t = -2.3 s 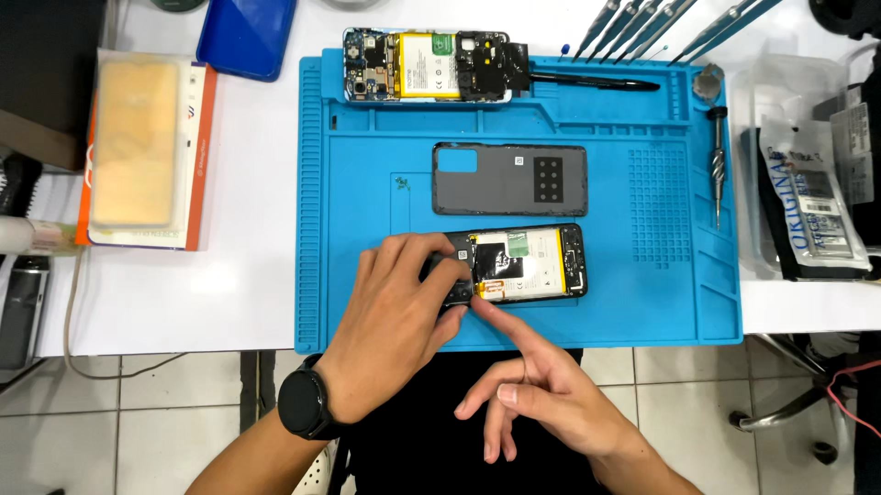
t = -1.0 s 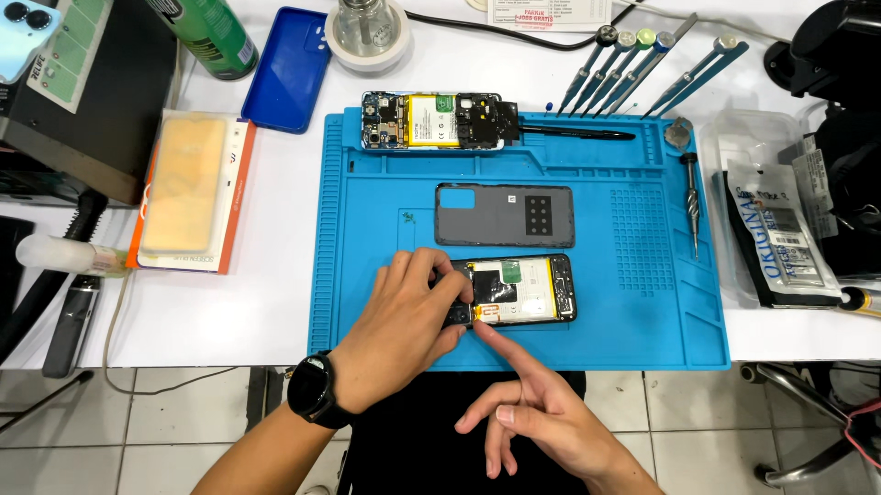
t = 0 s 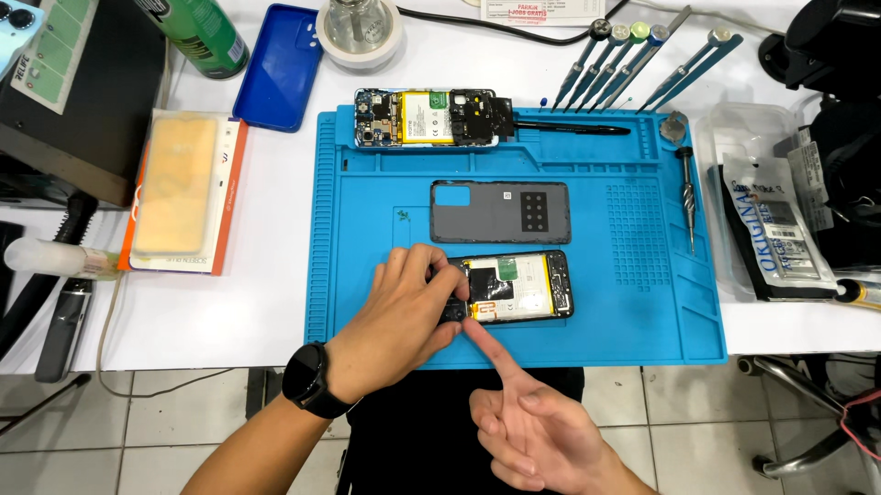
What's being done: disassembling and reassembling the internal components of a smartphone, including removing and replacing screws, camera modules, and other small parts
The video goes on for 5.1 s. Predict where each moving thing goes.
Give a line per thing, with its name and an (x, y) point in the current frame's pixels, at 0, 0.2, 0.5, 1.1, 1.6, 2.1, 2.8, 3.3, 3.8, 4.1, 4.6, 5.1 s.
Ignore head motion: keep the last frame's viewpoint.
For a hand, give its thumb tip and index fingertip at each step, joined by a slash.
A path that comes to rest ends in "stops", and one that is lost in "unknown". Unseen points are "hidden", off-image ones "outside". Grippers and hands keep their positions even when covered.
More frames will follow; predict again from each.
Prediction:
silver and black precision screwdriver: (687, 197) (687, 197) (687, 197) (696, 184) (708, 198) (549, 392) (517, 388) (520, 384) (524, 389) (540, 358) (502, 379) (498, 371)
left hand: (453, 326)/(456, 297) (453, 329)/(455, 296) (453, 329)/(455, 296) (460, 332)/(464, 303) (452, 326)/(453, 288) (452, 325)/(455, 290) (452, 320)/(456, 292) (447, 322)/(456, 297) (447, 320)/(455, 296) (446, 319)/(454, 299) (442, 313)/(456, 301) (462, 312)/(473, 311)
right hand: (520, 404)/(469, 326) (505, 406)/(469, 326) (479, 417)/(467, 321) (676, 184)/(680, 185) (672, 226)/(689, 222) (511, 366)/(521, 362) (481, 351)/(487, 352) (491, 359)/(488, 350) (489, 364)/(491, 355) (501, 347)/(499, 342) (486, 375)/(477, 357) (471, 388)/(469, 354)

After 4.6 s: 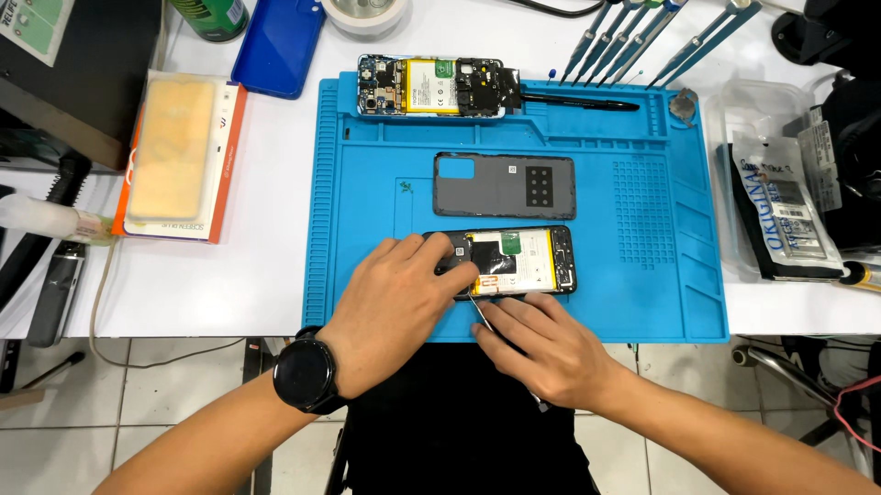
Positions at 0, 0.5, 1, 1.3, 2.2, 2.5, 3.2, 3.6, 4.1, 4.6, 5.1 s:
silver and black precision screwdriver: (504, 352) (499, 345) (500, 344) (501, 345) (497, 347) (497, 348) (514, 356) (543, 276) stops
left hand: (443, 287)/(458, 274) (464, 287)/(474, 286) (454, 302)/(478, 291) (457, 298)/(473, 295) (459, 293)/(480, 283) (455, 298)/(476, 291) (449, 316)/(479, 299) (460, 295)/(498, 291) (440, 318)/(481, 299) (446, 287)/(452, 278) (431, 298)/(427, 266)
right hand: (487, 348)/(478, 330) (472, 362)/(470, 328) (474, 359)/(471, 327) (488, 352)/(466, 327) (476, 354)/(457, 329) (479, 356)/(456, 328) (480, 366)/(478, 335) (504, 288)/(514, 245) (505, 304)/(512, 260) (501, 308)/(511, 253) (501, 305)/(509, 253)

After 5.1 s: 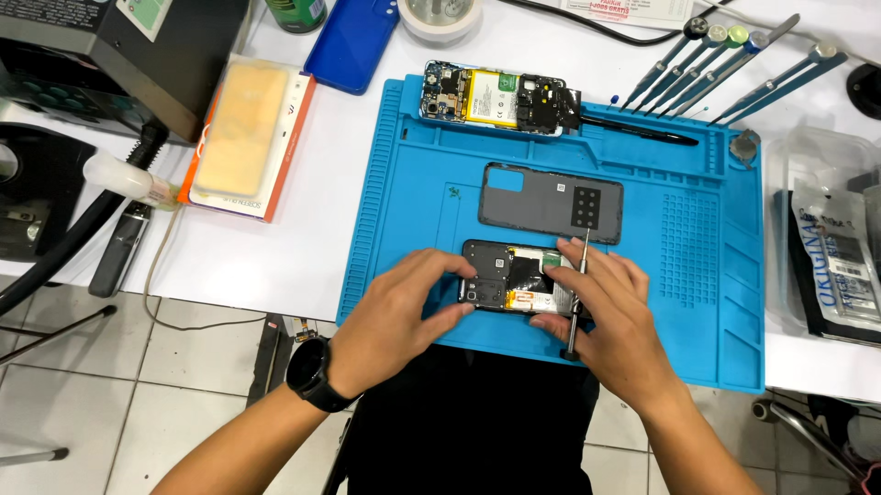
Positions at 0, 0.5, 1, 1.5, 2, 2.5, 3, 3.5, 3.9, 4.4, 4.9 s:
silver and black precision screwdriver: (577, 297) (578, 296) (579, 299) (725, 302) (572, 263) (531, 269) (524, 264) (517, 260) (541, 255) (546, 227) (536, 232)
small black camera lens cover: (465, 290) (443, 287) (408, 279) (419, 164) (412, 165) stops
left hand: (470, 306)/(470, 275) (450, 305)/(450, 275) (418, 297)/(412, 268) (413, 169)/(415, 150) (491, 311)/(490, 249) (495, 311)/(512, 272) (489, 318)/(485, 229) (475, 294)/(490, 254) (504, 287)/(501, 268) (487, 248)/(493, 255) (465, 250)/(454, 249)
right hand: (534, 322)/(550, 272) (533, 322)/(551, 271) (535, 323)/(549, 271) (692, 288)/(694, 247) (553, 273)/(578, 227) (522, 272)/(559, 272) (521, 268)/(557, 267) (510, 293)/(516, 240) (526, 273)/(529, 243) (533, 238)/(534, 217) (529, 246)/(524, 232)

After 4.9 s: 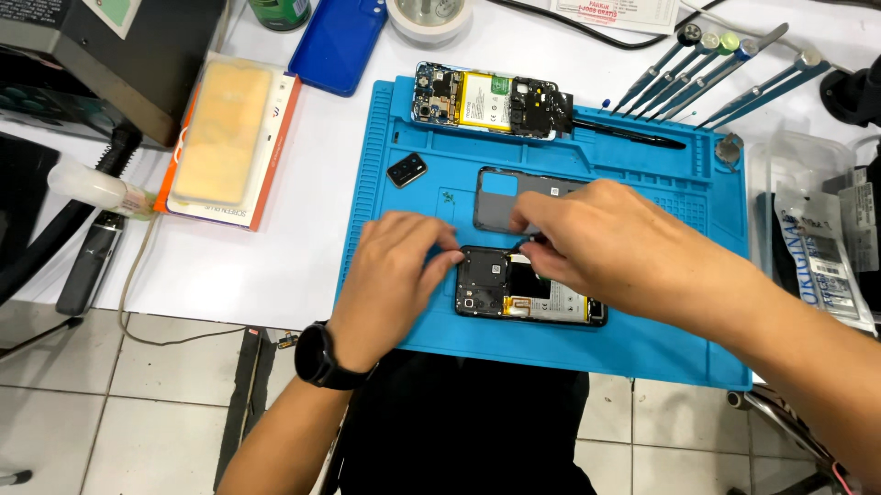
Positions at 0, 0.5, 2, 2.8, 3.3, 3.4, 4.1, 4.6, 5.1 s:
silver and black precision screwdriver: (535, 239) (528, 238) (507, 228) (488, 225) (493, 228) (493, 232) (506, 236) (500, 240) (494, 245)
left hand: (464, 258)/(453, 257) (429, 269)/(444, 254) (458, 266)/(469, 246) (456, 268)/(466, 243) (460, 267)/(467, 243) (460, 267)/(467, 244) (451, 255)/(459, 259) (457, 262)/(460, 266) (447, 262)/(452, 266)
right hand: (529, 253)/(523, 239) (516, 240)/(543, 227) (488, 237)/(482, 216) (470, 271)/(476, 219) (501, 253)/(459, 197) (482, 233)/(489, 223) (489, 252)/(478, 226) (461, 259)/(489, 234) (461, 259)/(498, 233)

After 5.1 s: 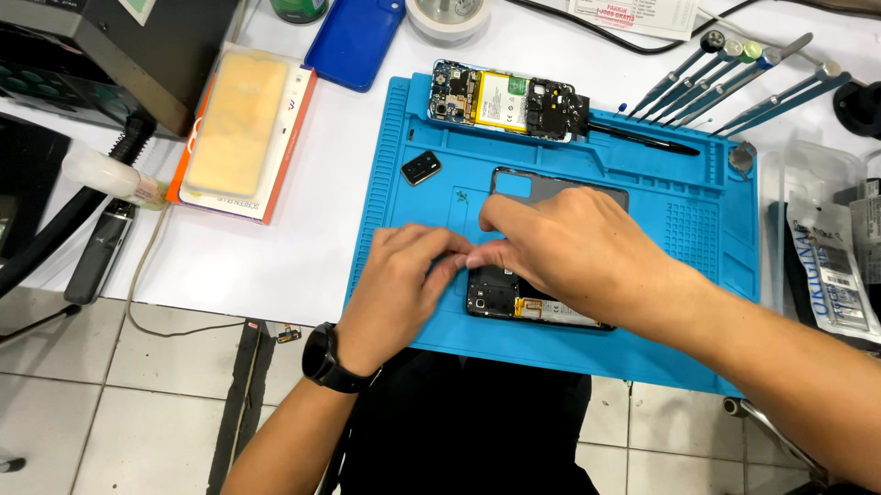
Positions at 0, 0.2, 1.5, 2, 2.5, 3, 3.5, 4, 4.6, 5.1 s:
silver and black precision screwdriver: (513, 245) (510, 247) (542, 252) (504, 268) (507, 274) (511, 280) (523, 270) (502, 274) stops
left hand: (463, 260)/(468, 265) (452, 262)/(446, 258) (474, 263)/(470, 264) (479, 280)/(485, 282) (457, 268)/(450, 263) (460, 279)/(477, 265) (481, 291)/(478, 280) (462, 285)/(470, 285) (455, 275)/(456, 266) (463, 292)/(478, 275)
right hand: (478, 258)/(517, 234) (504, 269)/(497, 233) (523, 265)/(517, 238) (509, 276)/(526, 269) (490, 304)/(531, 284) (520, 303)/(481, 233) (513, 283)/(507, 259) (494, 277)/(493, 260) (525, 280)/(497, 272) (483, 304)/(492, 261)

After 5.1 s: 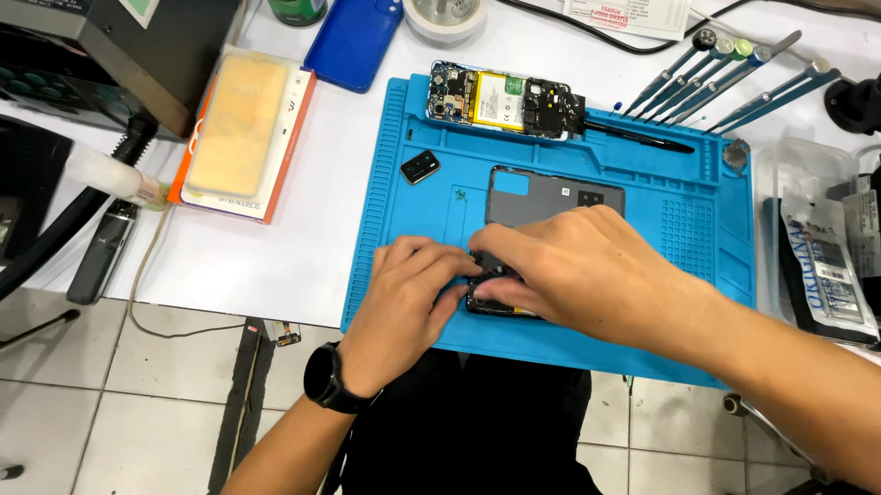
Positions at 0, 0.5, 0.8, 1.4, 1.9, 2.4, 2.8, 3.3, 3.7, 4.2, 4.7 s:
silver and black precision screwdriver: (498, 272) (514, 266) (512, 269) (498, 271) (509, 268) (506, 287) hidden hidden hidden (487, 293) (521, 292)
left hand: (463, 288)/(478, 271) (463, 287)/(471, 277) (458, 289)/(478, 278) (457, 289)/(474, 274) (471, 290)/(472, 276) (442, 279)/(461, 262) (452, 310)/(471, 293) (463, 315)/(477, 282) (468, 316)/(475, 280) (467, 317)/(472, 284) (466, 302)/(461, 296)
right hand: (483, 299)/(492, 257) (505, 276)/(506, 259) (500, 277)/(496, 256) (486, 296)/(494, 252) (494, 273)/(497, 258) (488, 288)/(490, 276) (470, 300)/(491, 298) (484, 301)/(497, 293) (504, 321)/(460, 269) (478, 307)/(509, 292) (510, 302)/(500, 280)

